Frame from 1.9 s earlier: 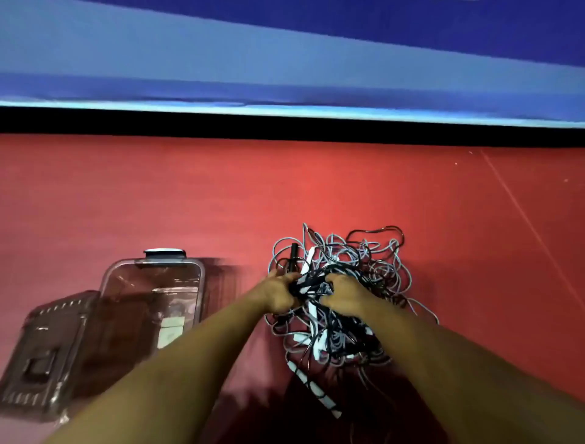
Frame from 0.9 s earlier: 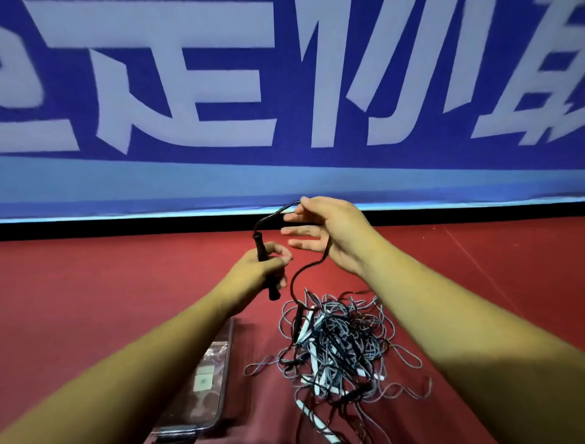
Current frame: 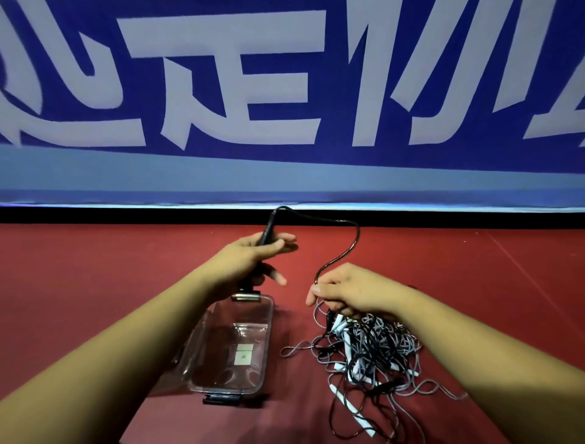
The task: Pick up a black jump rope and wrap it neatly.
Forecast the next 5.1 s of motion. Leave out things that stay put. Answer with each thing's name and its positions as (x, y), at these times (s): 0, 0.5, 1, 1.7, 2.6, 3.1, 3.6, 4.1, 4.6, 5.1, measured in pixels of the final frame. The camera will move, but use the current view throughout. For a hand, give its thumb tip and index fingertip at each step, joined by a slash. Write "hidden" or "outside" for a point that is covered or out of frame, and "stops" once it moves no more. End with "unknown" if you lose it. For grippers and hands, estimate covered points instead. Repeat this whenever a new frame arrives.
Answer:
black jump rope: (271, 245) (275, 255) (263, 266) (242, 261) (261, 263) (263, 251) (302, 276) (278, 268) (303, 284) (286, 287)
left hand: (284, 241)/(293, 240) (287, 247)/(277, 253) (267, 255)/(274, 254) (240, 256)/(241, 252) (265, 245)/(272, 239) (271, 223)/(266, 233) (314, 261)/(318, 267) (278, 236)/(279, 243) (317, 258)/(311, 270) (263, 251)/(262, 253)
right hand: (311, 286)/(309, 303) (317, 272)/(325, 290) (325, 288)/(326, 301) (345, 287)/(346, 299) (330, 261)/(325, 273) (355, 285)/(352, 301) (322, 264)/(318, 278) (333, 261)/(343, 291) (320, 268)/(335, 288) (337, 269)/(346, 289)

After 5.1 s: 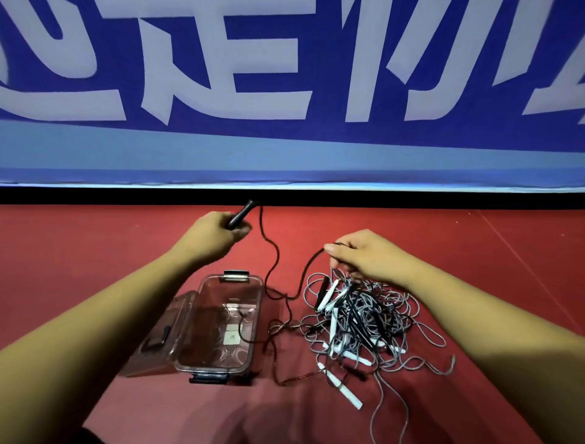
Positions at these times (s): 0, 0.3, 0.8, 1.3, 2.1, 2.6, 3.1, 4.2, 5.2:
black jump rope: (270, 265) (282, 266) (248, 258) (277, 255) (263, 245) (285, 263) (233, 258) (274, 257) (255, 257)
left hand: (246, 228)/(245, 230) (300, 235)/(298, 246) (240, 204)/(240, 208) (296, 216)/(286, 225) (274, 186)/(262, 200) (294, 234)/(302, 237) (227, 222)/(227, 224) (298, 238)/(304, 247) (264, 220)/(271, 213)
right hand: (323, 247)/(331, 267) (303, 233)/(310, 254) (338, 256)/(346, 274) (312, 242)/(319, 259) (325, 248)/(334, 264) (305, 242)/(306, 259) (331, 268)/(338, 284) (298, 235)/(302, 257) (306, 255)/(309, 276)

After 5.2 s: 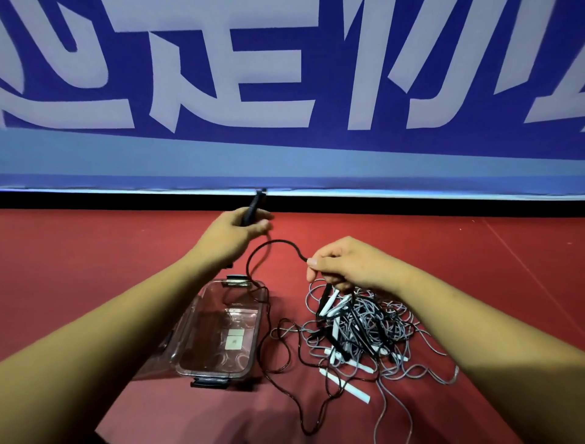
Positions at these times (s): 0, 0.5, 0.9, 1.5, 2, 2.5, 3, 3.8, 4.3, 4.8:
black jump rope: (256, 261) (261, 261) (271, 264) (301, 273) (297, 269) (294, 255) (299, 255) (274, 215) (250, 209) (246, 199)
left hand: (266, 225)/(272, 218) (268, 208)/(259, 218) (256, 233)/(256, 235) (327, 272)/(319, 273) (324, 267)/(327, 277) (315, 260)/(322, 263) (317, 260)/(319, 277) (287, 203)/(286, 211) (246, 187)/(272, 191) (260, 183)/(259, 193)
right hand: (306, 259)/(309, 279) (319, 265)/(318, 272) (334, 236)/(333, 251) (361, 217)/(361, 218) (348, 242)/(370, 244) (326, 211)/(325, 230) (333, 218)/(349, 230) (330, 228)/(321, 243) (286, 248)/(279, 273) (278, 257)/(272, 280)

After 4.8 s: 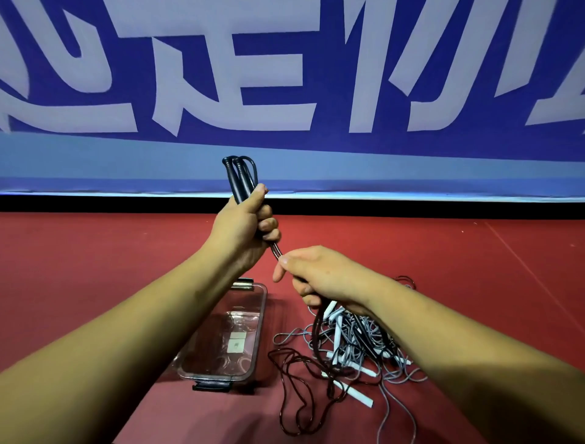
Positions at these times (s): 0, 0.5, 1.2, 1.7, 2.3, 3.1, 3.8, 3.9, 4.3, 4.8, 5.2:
black jump rope: (249, 201) (210, 212) (269, 231) (297, 248) (310, 259) (240, 228) (311, 273) (302, 255) (275, 231) (274, 261) (305, 278)
left hand: (263, 186)/(262, 195) (214, 203)/(211, 200) (275, 239)/(269, 239) (313, 231)/(298, 268) (314, 288)/(314, 272) (224, 234)/(229, 228) (318, 299)/(295, 291) (309, 279)/(295, 275) (275, 249)/(280, 230) (265, 272)/(270, 263) (313, 296)/(303, 284)
right hand: (281, 259)/(275, 283) (279, 278)/(275, 289) (303, 247)/(307, 260) (322, 235)/(344, 243) (332, 232)/(338, 240) (274, 274)/(279, 280) (326, 254)/(328, 265) (327, 262)/(324, 265) (292, 266)/(296, 283) (302, 258)/(305, 271) (314, 242)/(318, 248)

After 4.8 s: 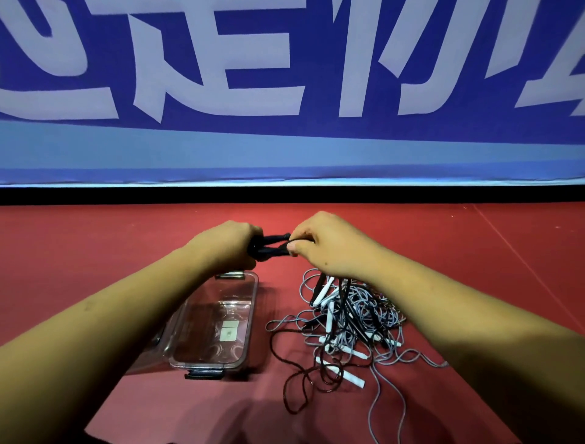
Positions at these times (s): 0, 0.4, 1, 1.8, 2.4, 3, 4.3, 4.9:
black jump rope: (261, 247) (293, 263) (262, 221) (299, 247) (264, 222) (298, 260) (295, 272) (279, 220)
left hand: (253, 259)/(258, 249) (301, 281)/(291, 269) (259, 236)/(256, 219) (306, 269)/(300, 256) (270, 239)/(259, 224) (308, 281)/(299, 270) (303, 296)/(288, 280) (296, 237)/(296, 220)
right hand: (289, 243)/(293, 256) (302, 227)/(305, 233) (282, 259)/(280, 272) (316, 243)/(306, 242) (285, 259)/(294, 271) (298, 246)/(312, 238) (301, 229)/(304, 230) (304, 249)/(295, 264)

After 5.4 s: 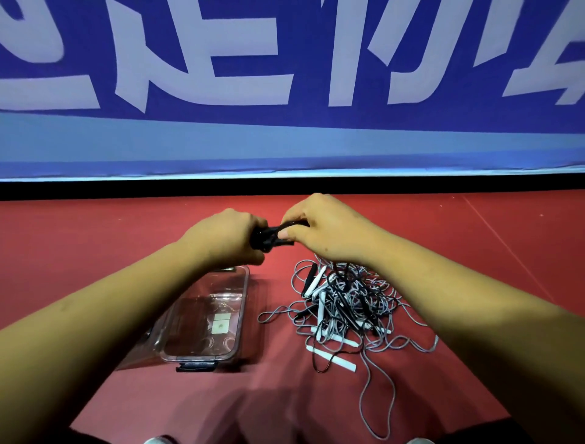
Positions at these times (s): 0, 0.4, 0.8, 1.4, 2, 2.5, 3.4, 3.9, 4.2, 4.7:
black jump rope: (265, 238) (288, 244) (273, 217) (246, 203) (291, 250) (262, 213) (285, 236) (266, 215) (269, 228) (282, 254)
left hand: (261, 256)/(265, 245) (293, 266)/(279, 258) (288, 232)/(293, 218) (261, 220)/(247, 204) (311, 270)/(286, 263) (285, 228)/(270, 218) (309, 251)/(294, 249) (285, 230)/(275, 214) (275, 242)/(273, 223) (306, 276)/(268, 267)
right hand: (280, 231)/(291, 243) (302, 222)/(302, 229) (290, 232)/(285, 245) (281, 241)/(287, 257) (291, 212)/(303, 227) (289, 237)/(285, 257) (291, 216)/(303, 228) (283, 228)/(286, 247) (289, 244)/(305, 251) (279, 243)/(295, 238)

